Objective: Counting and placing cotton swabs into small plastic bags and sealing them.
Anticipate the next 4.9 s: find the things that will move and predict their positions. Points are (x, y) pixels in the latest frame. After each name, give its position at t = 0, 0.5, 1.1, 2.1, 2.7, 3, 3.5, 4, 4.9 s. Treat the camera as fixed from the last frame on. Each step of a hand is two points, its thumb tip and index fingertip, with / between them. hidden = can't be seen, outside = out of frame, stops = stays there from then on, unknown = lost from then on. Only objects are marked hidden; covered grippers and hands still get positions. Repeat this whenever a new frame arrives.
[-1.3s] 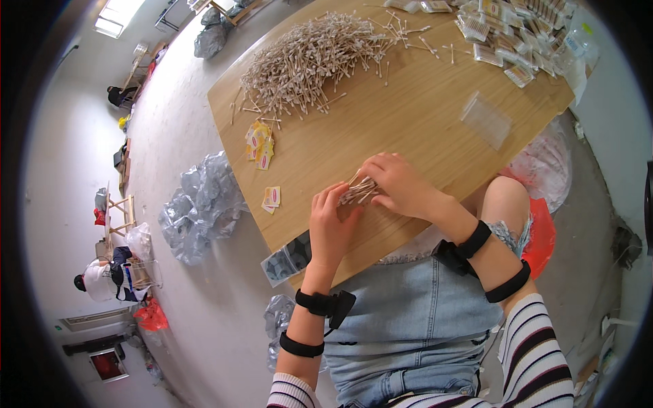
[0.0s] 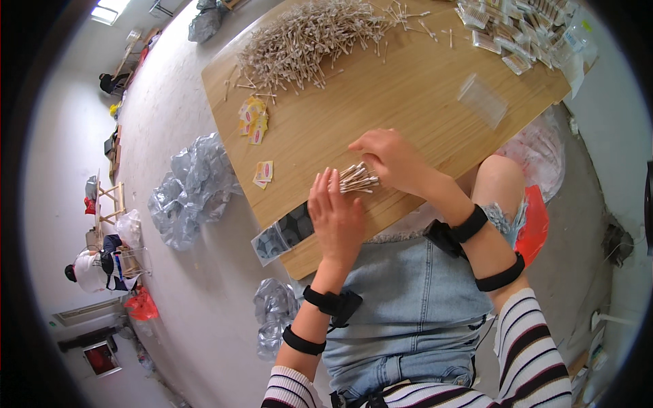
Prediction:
small bunch of cotton swabs: (355, 178) (349, 153) (354, 174) (351, 189) (352, 189) (352, 189) (360, 188) (364, 186) (354, 173)
single cotton swab: hidden hidden hidden hidden hidden hidden (394, 153) (540, 235) hidden
left hand: (357, 200)/(336, 172) (378, 164)/(331, 135) (376, 200)/(341, 172) (388, 218)/(352, 185) unknown
right hand: (364, 157)/(357, 150) (392, 152)/(386, 147) (377, 162)/(369, 155) (364, 177)/(367, 175) (367, 179)/(369, 177) (369, 178)/(371, 176) (421, 148)/(421, 141) (558, 235)/(560, 227) (400, 175)/(393, 172)

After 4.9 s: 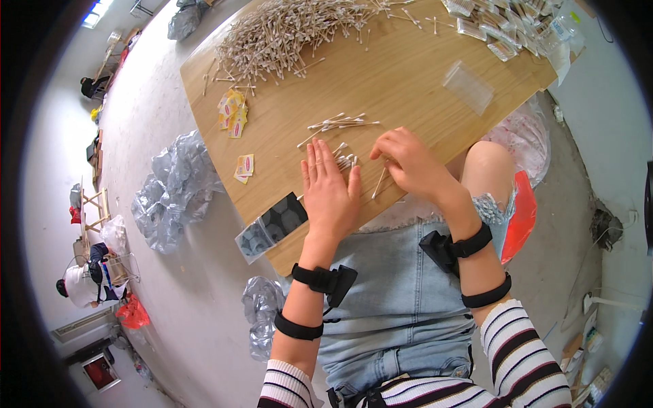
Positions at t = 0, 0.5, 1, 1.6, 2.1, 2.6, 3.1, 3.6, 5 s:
small bunch of cotton swabs: (339, 163) (329, 168) (334, 154) (344, 173) (347, 168) (352, 177) (350, 174) (339, 180) (339, 180)
left hand: (356, 169)/(319, 142) (318, 188)/(298, 150) (368, 169)/(316, 140) (377, 187)/(324, 157) (376, 182)/(325, 152) (394, 205)/(340, 168) (380, 194)/(332, 160) (320, 222)/(312, 219) (340, 189)/(331, 184)
right hand: (386, 163)/(379, 160) (351, 173)/(348, 170) (372, 148)/(370, 136) (373, 148)/(369, 138) (369, 147)/(367, 139) (367, 152)/(364, 143) (365, 147)/(365, 139) (343, 167)/(336, 143) (355, 139)/(353, 112)

